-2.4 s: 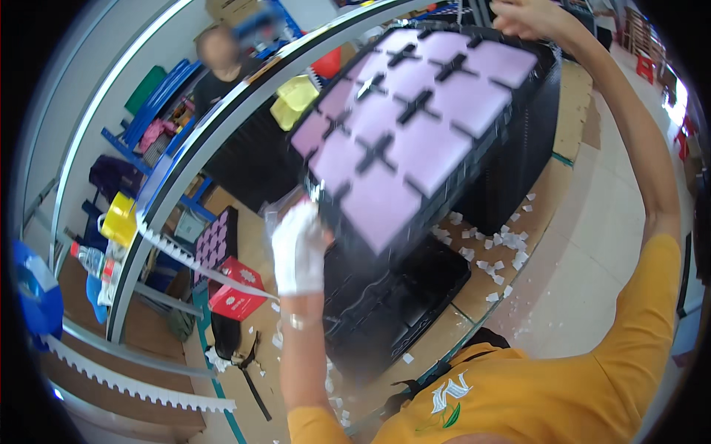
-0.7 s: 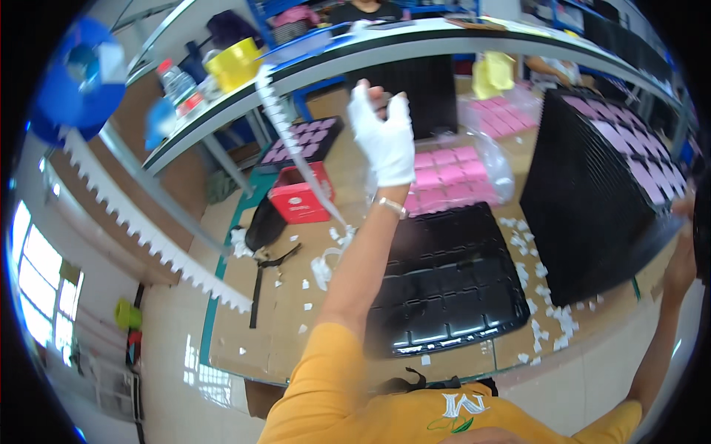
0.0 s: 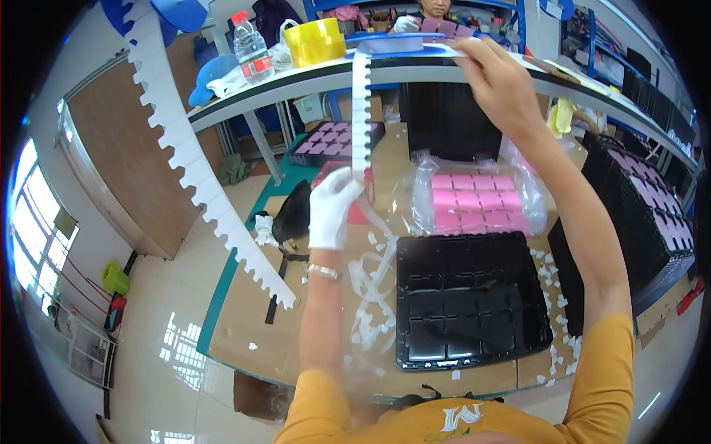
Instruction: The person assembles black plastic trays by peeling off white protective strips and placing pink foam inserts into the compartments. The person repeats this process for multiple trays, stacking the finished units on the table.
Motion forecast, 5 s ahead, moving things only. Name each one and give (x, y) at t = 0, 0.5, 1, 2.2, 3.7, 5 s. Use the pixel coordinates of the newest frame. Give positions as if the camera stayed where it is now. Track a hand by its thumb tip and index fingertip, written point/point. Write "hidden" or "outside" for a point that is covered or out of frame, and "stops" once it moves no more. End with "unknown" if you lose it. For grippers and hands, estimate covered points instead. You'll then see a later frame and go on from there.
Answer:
white strip of adhesive tabs: (361, 128) (357, 168) (385, 212) (339, 213) (337, 292) (352, 192)
left hand: (364, 184)/(363, 172) (343, 267)/(341, 251) (383, 269)/(381, 257) (345, 249)/(339, 240) (327, 222)/(332, 225) (353, 242)/(352, 232)
right hand: (461, 63)/(458, 48) (464, 33)/(458, 28) unknown

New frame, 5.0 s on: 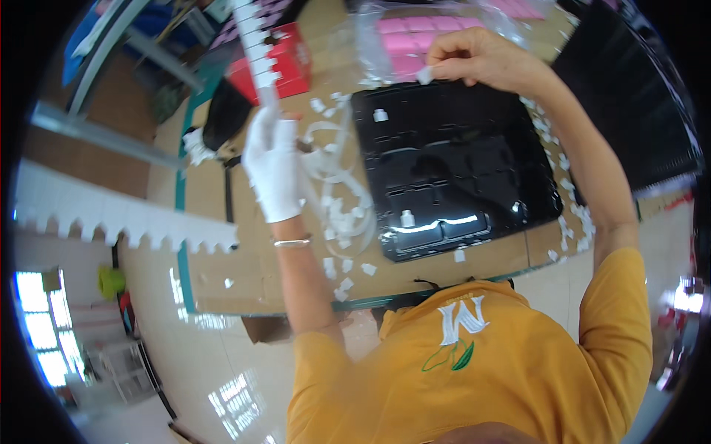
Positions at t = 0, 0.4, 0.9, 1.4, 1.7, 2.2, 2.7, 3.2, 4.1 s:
white strip of adhesive tabs: (258, 55) (244, 29) (277, 40) (285, 45) (142, 100) (270, 89) stops
small white adhesive tab: (424, 74) (509, 104) (504, 102) stops
small white adhesive tab: hidden hidden hidden (286, 83) (448, 91) (542, 194) stops
left hand: (285, 118)/(281, 106) (270, 111)/(278, 109) (299, 116)/(305, 115) (290, 121)/(284, 113) (171, 165)/(159, 165) (306, 186)/(292, 172) (362, 214)/(366, 201) (396, 212)/(388, 196) (394, 221)/(396, 210)
right hand: (436, 75)/(440, 75) (511, 101)/(510, 96) (433, 69)/(432, 63) (295, 78)/(305, 84) (467, 87)/(467, 91) (540, 187)/(543, 185) (544, 213)/(536, 191) (551, 208)/(538, 180) (555, 206)/(539, 182)

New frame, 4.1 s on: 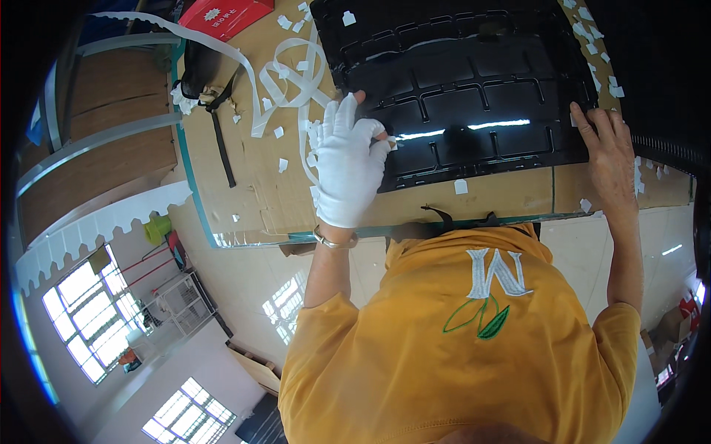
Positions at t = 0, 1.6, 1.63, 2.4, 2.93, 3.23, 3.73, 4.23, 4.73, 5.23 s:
small white adhesive tab: outside outside outside outside outside outside outside outside outside (540, 8)
left hand: (381, 142)/(381, 129) (289, 162)/(283, 150) (290, 161)/(284, 149) (308, 157)/(305, 143) (305, 114)/(302, 96) (316, 97)/(314, 77) (319, 103)/(316, 85) (323, 106)/(323, 87) (326, 108)/(325, 90) (330, 107)/(328, 90)
right hand: (599, 140)/(579, 103) (592, 124)/(585, 119) (592, 122)/(584, 115) (582, 121)/(585, 120) (588, 32)/(580, 15) outside outside outside outside (562, 13)/(554, 7)

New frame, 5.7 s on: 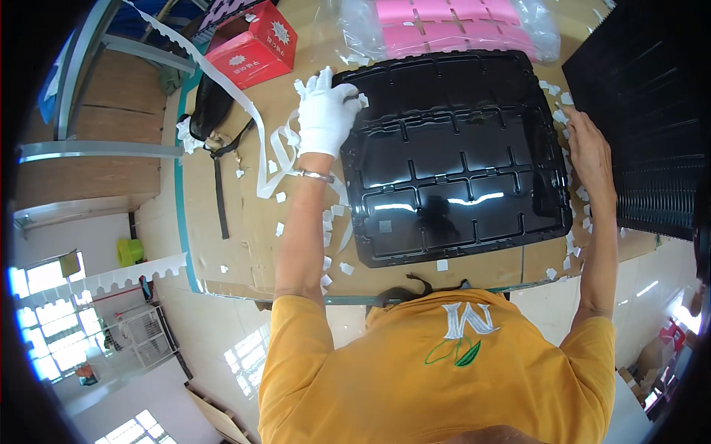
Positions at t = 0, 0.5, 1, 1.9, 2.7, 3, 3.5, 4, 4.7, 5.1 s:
pink foam insert sheet: (450, 20) (450, 20) (450, 20) (450, 20) (447, 12) (446, 12) (453, 11) (442, 7) (447, 75) (451, 141)
left hand: (357, 101)/(352, 90) (358, 101)/(356, 90) (359, 93)/(360, 86) (376, 29)/(370, 16) (390, 15)/(380, 19) outside/(384, 6) outside (395, 8)/outside (348, 124)/(348, 115) (376, 226)/(378, 222)
right hand: (575, 125)/(569, 110) (575, 143)/(571, 128) (579, 148)/(575, 133) (521, 27)/(520, 18) (500, 25)/(504, 7) (458, 19)/outside (452, 1)/outside (488, 19)/outside (518, 79)/(521, 54) (536, 162)/(549, 125)

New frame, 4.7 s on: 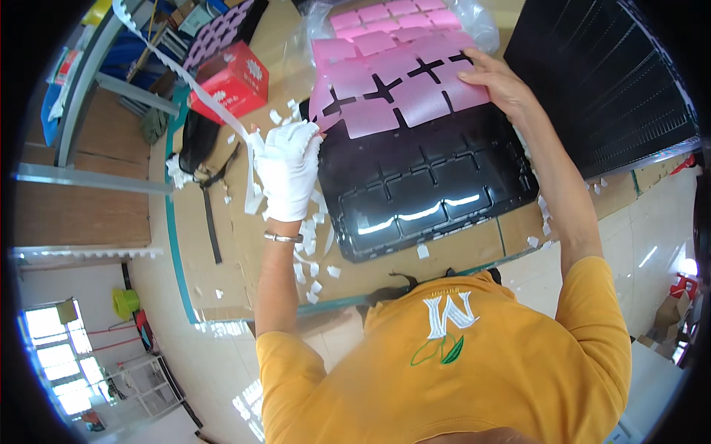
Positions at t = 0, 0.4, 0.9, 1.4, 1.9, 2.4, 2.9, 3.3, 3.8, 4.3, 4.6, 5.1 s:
pink foam insert sheet: (398, 84) (410, 139) (413, 137) (416, 153) stops
left hand: (318, 138)/(316, 129) (355, 226)/(355, 220) (348, 212)/(361, 200) (363, 243)/(373, 235) (347, 234)/(360, 224) (359, 248)/(371, 234) (361, 244)/(371, 234) (351, 258)/(359, 244) (336, 259)/(340, 246) (387, 258)/(368, 229) (381, 264)/(364, 232) (358, 188)/(335, 150)
right hand: (460, 74)/(462, 53) (492, 142)/(499, 108) (508, 154)/(518, 120) (515, 169)/(528, 134) (513, 162)/(523, 131) (515, 170)/(525, 134) (515, 170)/(523, 135) (516, 171)/(521, 134) (546, 169)/(542, 149) (505, 215)/(517, 178) (500, 214)/(512, 171) (497, 137)/(501, 102)

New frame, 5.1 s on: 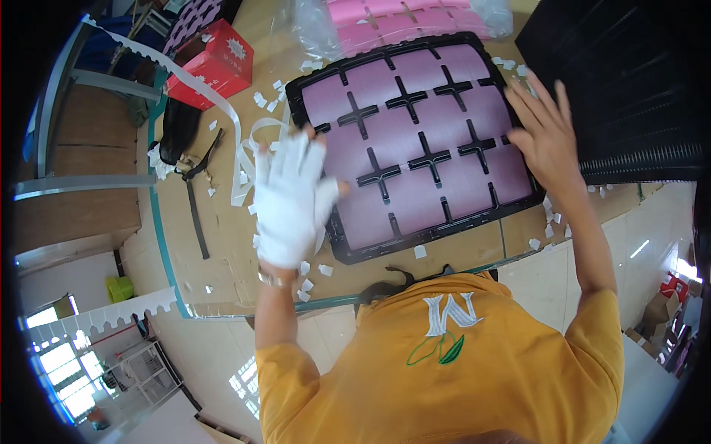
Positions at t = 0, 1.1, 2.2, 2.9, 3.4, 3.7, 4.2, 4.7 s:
black plastic tray: (413, 142) (413, 142) (415, 145) (629, 147) hidden hidden hidden hidden
pink foam insert sheet: (413, 141) (413, 141) (415, 143) (635, 147) hidden hidden hidden hidden
left hand: (349, 186)/(323, 144) (346, 116)/(325, 98) (310, 177)/(306, 175) (269, 148)/(261, 114) unknown
right hand: (505, 132)/(511, 92) (456, 72)/(462, 56) (518, 104)/(513, 105) unknown

